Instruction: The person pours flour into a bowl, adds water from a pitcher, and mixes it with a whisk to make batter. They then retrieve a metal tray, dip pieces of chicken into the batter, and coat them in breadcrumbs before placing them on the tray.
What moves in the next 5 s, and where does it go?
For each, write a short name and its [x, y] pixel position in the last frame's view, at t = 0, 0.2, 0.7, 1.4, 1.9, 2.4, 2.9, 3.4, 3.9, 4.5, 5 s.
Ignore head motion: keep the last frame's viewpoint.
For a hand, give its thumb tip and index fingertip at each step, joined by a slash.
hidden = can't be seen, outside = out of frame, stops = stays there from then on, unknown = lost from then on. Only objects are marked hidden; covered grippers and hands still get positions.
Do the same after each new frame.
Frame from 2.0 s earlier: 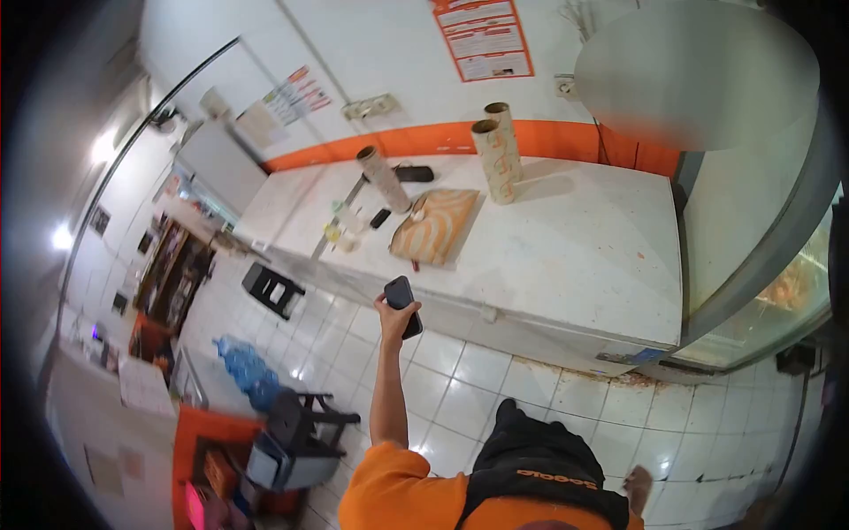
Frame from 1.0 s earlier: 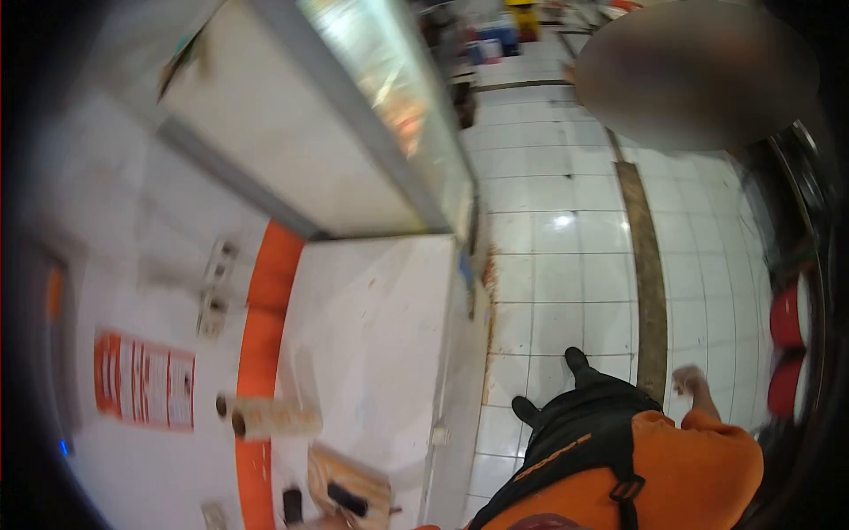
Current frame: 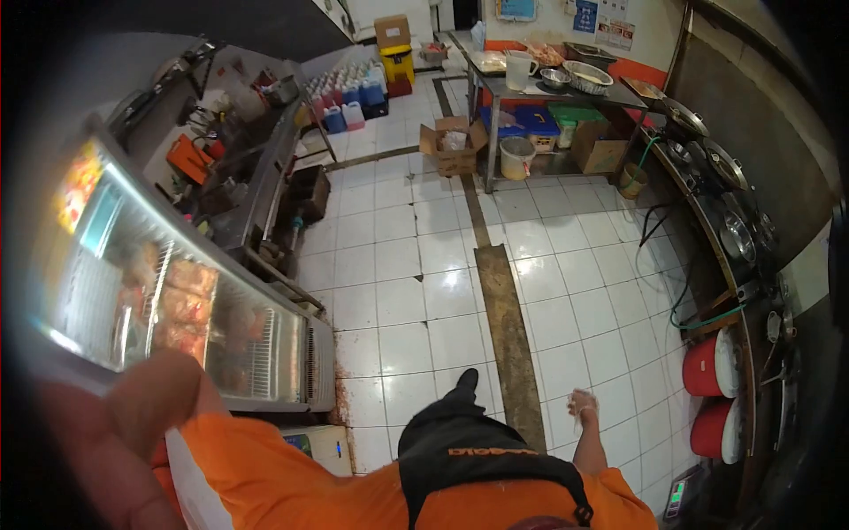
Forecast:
right hand: [572, 396]/[569, 395] [579, 441]/[576, 443] [612, 353]/[609, 355] [625, 178]/[624, 181] [613, 134]/[612, 137] [621, 156]/[619, 159] [644, 211]/[643, 218] [626, 164]/[622, 169] [591, 165]/[588, 164] [607, 143]/[607, 141] [592, 141]/[592, 137]

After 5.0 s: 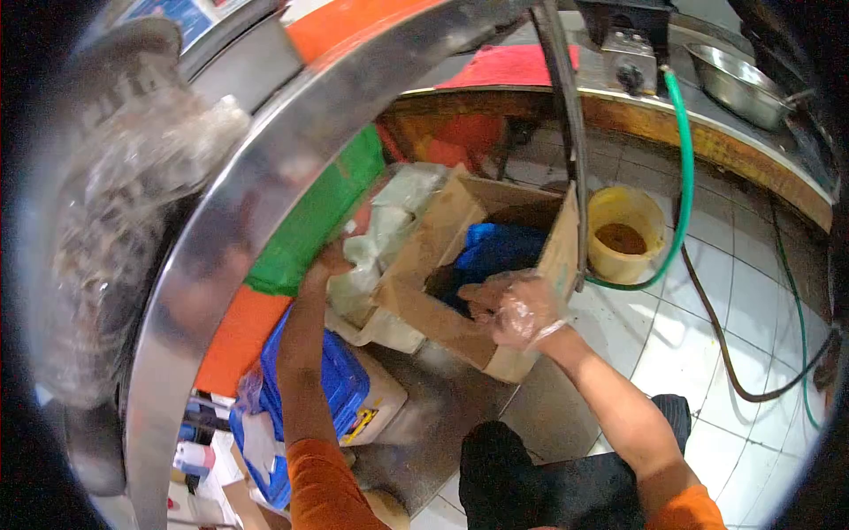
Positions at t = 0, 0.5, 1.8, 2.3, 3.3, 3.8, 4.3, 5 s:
green plastic container lid: [318, 216] [356, 228] hidden [376, 254] [376, 254] [376, 254] [376, 254] hidden
left hand: [345, 254]/[351, 233] [351, 277]/[350, 259] unknown

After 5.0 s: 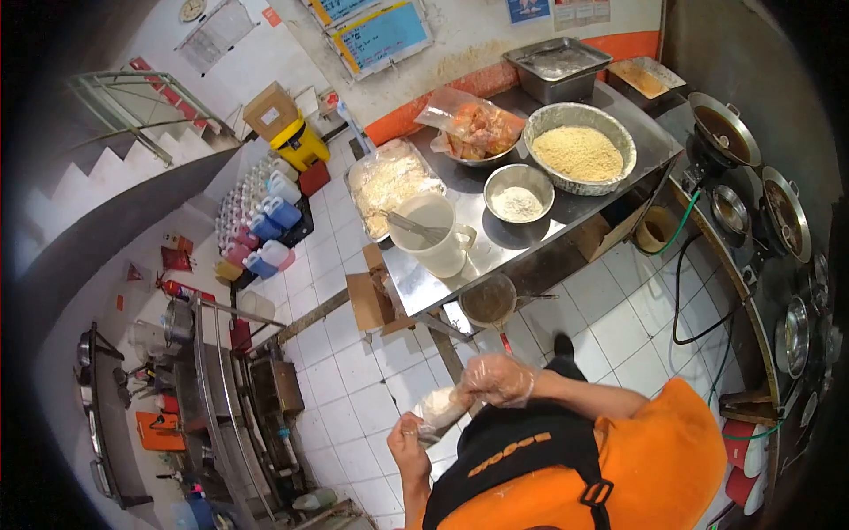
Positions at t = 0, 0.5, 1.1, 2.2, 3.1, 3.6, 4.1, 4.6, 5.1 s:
clear plastic bag of flour: [440, 408] [538, 263] [543, 377] [376, 524] outside outside outside [228, 522] [219, 499]
mint green knife: hidden hidden hidden hidden [155, 470] [152, 469] [149, 467] [164, 473] [197, 498]
left hand: [404, 414]/[424, 425] [525, 280]/[521, 296] [533, 385]/[556, 404] outside outside unknown
right hand: [466, 401]/[463, 395] [537, 235]/[534, 233] [507, 364]/[501, 368] [311, 526]/outside [168, 460]/[162, 457] unknown

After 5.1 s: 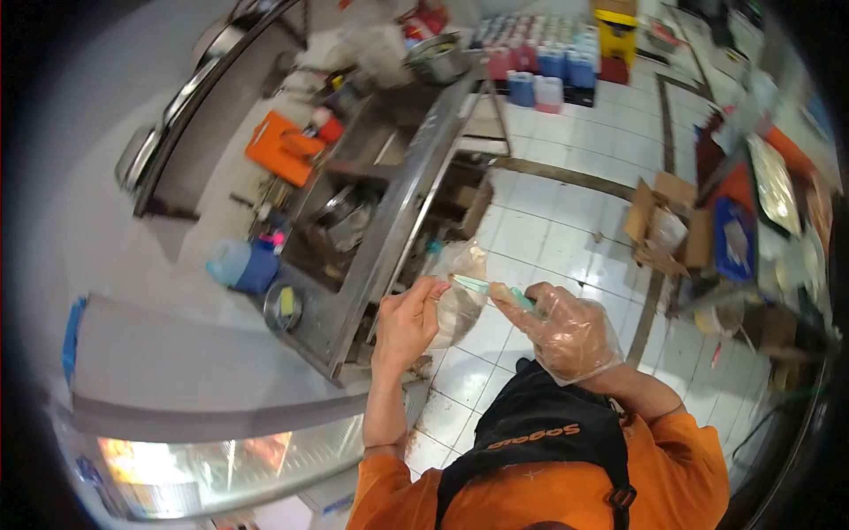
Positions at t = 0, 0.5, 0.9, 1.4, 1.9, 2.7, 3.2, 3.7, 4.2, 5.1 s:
clear plastic bag of flour: [454, 302] [747, 328] [807, 318] hidden hidden hidden hidden hidden [832, 300] [831, 296]
mint green knife: [494, 291] [773, 308] [822, 302] hidden [830, 229] [824, 303] [828, 262] [809, 251] [786, 239] [786, 239]
left hand: [434, 287]/[439, 286] [747, 300]/[750, 299] [809, 299]/[807, 301] unknown
right hand: [542, 319]/[505, 294] [773, 347]/[787, 313] [827, 321]/[832, 300] unknown

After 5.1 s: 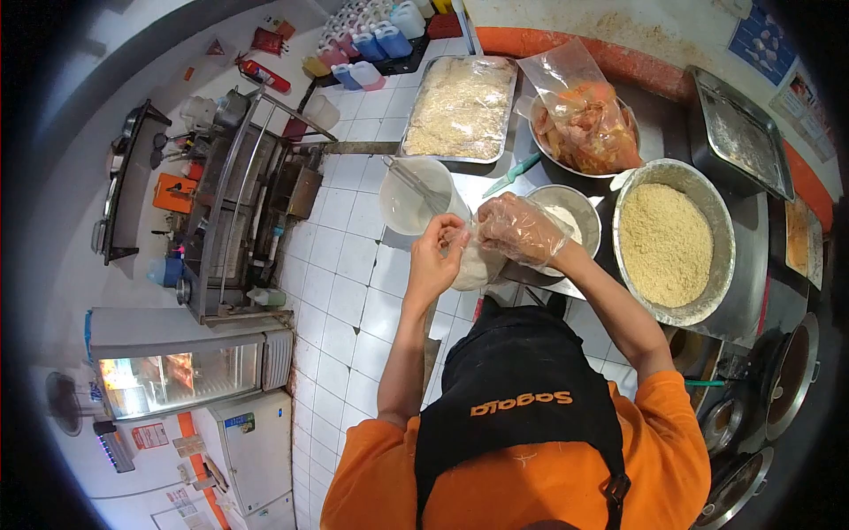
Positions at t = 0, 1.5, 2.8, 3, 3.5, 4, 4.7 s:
clear plastic bag of flour: [475, 264] [481, 252] [486, 275] [487, 275] [491, 282] [502, 280] [507, 124]
left hand: [463, 232]/[461, 229] [446, 237]/[448, 245] [552, 186]/[537, 198] [552, 186]/[538, 199] [545, 185]/[530, 203] [476, 210]/[473, 233] [476, 60]/[469, 71]
right hand: [489, 247]/[490, 235] [525, 234]/[507, 195] [542, 277]/[506, 265] [546, 277]/[510, 262] [531, 297]/[507, 272] [537, 323]/[529, 262] [520, 167]/[525, 104]

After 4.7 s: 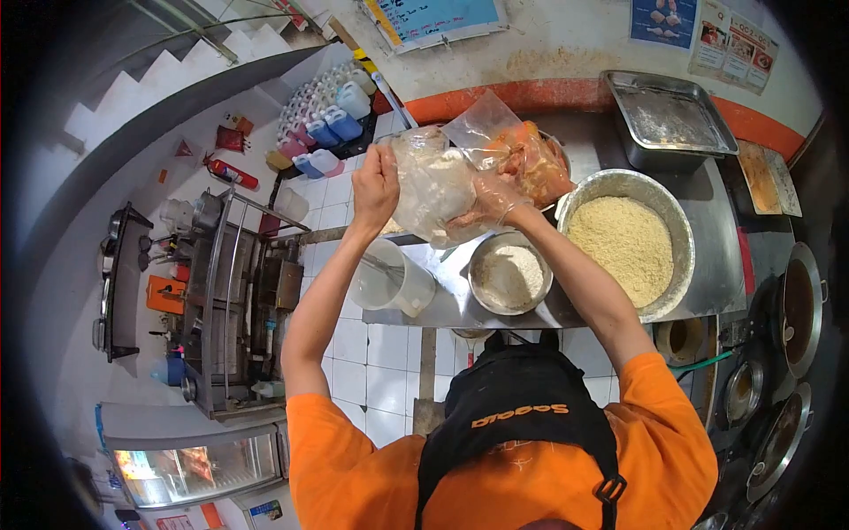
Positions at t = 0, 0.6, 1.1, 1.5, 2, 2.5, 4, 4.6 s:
clear plastic bag of flour: [438, 193] [419, 232] stops
translucent plastic pitcher: [389, 278] [389, 278] [387, 278] [384, 287] [380, 303] [362, 313] [418, 302] [427, 302]
metal whisk: [381, 266] [381, 266] [381, 266] [383, 272] [390, 295] [369, 298] [417, 306] [424, 300]
left hand: [390, 150]/[388, 160] [366, 192]/[355, 186] [387, 304]/[408, 297] [380, 314]/[394, 322] [356, 331]/[361, 338] [320, 336]/[323, 330] [379, 303]/[373, 319] [393, 297]/[380, 315]
right hand: [454, 229]/[447, 171] [457, 236]/[452, 198] [541, 303]/[543, 306] [550, 285]/[554, 284] [540, 293]/[539, 295] [544, 289]/[554, 272] [431, 283]/[422, 269] [437, 281]/[423, 270]

